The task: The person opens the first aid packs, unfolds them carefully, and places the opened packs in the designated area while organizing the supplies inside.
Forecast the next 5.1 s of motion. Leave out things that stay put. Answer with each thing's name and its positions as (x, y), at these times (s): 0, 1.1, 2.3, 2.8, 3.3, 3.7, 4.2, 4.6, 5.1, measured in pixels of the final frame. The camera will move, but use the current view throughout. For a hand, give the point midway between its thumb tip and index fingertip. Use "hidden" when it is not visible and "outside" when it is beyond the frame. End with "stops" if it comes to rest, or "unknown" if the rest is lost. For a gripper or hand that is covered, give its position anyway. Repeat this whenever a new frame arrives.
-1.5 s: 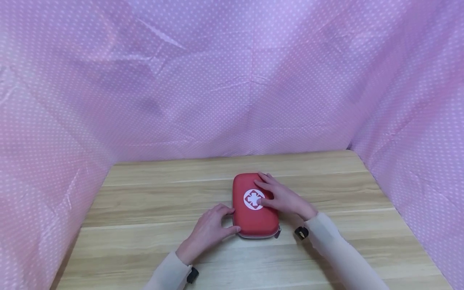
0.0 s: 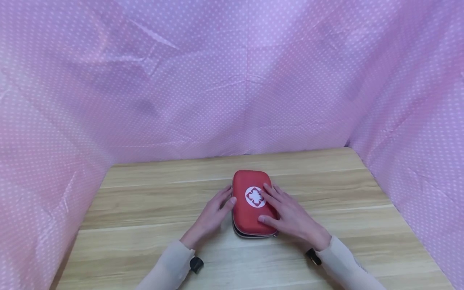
red zippered first aid case: (254, 203) (256, 202) (267, 202) (272, 201) (274, 201) (268, 202) stops
left hand: (233, 194) (242, 182) unknown
right hand: (258, 207) (253, 207) (295, 195) (307, 187) (311, 188) (305, 191) (303, 195) (301, 193) (285, 190)

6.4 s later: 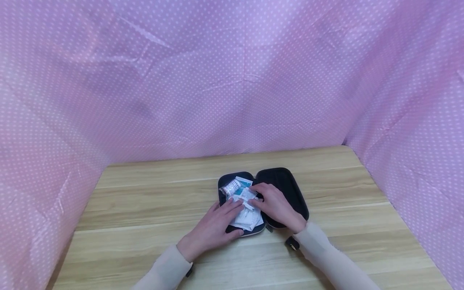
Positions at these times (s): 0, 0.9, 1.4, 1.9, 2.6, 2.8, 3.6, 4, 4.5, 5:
small white sachet: (249, 195) (262, 197) (274, 198) (291, 201) (299, 209) (299, 211) (298, 213) (293, 214) (286, 216) (283, 215)
right hand: (248, 197) (261, 193) (276, 193) (294, 197) (302, 205) (301, 207) (301, 209) (299, 211) (293, 212) (292, 212)

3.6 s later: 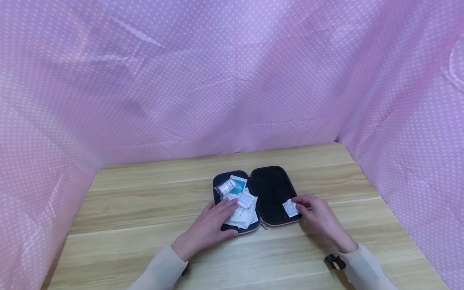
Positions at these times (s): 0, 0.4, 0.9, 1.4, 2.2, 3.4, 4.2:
small white sachet: (291, 208) (285, 210) (279, 212) (276, 211) stops
right hand: (294, 206) (292, 207) (287, 208) (285, 209) (280, 202) (248, 192) (244, 200)

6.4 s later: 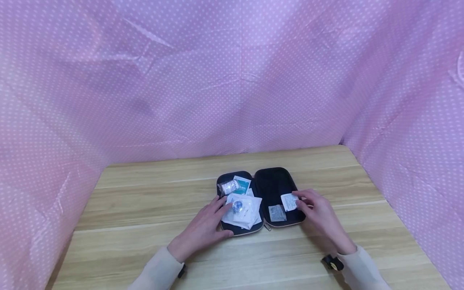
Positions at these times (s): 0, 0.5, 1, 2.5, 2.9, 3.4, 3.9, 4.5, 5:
small white sachet: (289, 201) (296, 203) (292, 209) (279, 212) stops
right hand: (296, 199) (302, 202) (298, 206) (288, 207) (286, 207) (286, 205) (279, 200) (262, 190) (250, 180)

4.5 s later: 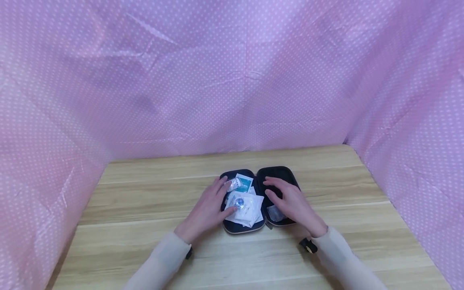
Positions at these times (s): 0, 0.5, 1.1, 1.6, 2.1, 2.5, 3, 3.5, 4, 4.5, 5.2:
wrapped white bandage roll: (233, 184) (233, 184) (232, 185) (232, 185) (229, 186) (227, 197) (232, 202) stops
teal and white packet: (244, 184) (244, 184) (244, 184) (243, 185) (242, 185) (240, 185) (240, 185) (241, 185) (244, 182) (252, 175) (281, 172)
left hand: (232, 197) (229, 190) (228, 189) (228, 188) (224, 189) (222, 202) (226, 203) (222, 202) stops
right hand: (264, 189) (253, 178) (245, 176) (245, 179) (245, 180) (244, 179) (243, 179) (243, 180) (246, 176) (258, 166) (287, 158)

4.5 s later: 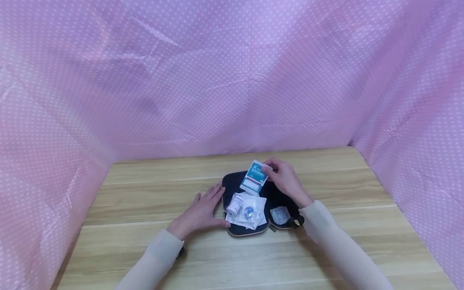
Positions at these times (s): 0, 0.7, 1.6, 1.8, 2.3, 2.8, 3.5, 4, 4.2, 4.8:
teal and white packet: (255, 177) (285, 174) (304, 183) (303, 185) (297, 188) (292, 190) (293, 189) (290, 190) (288, 189) (283, 189)
right hand: (262, 167) (291, 160) (307, 167) (304, 169) (297, 172) (291, 174) (299, 173) (296, 177) (294, 177) (288, 178)

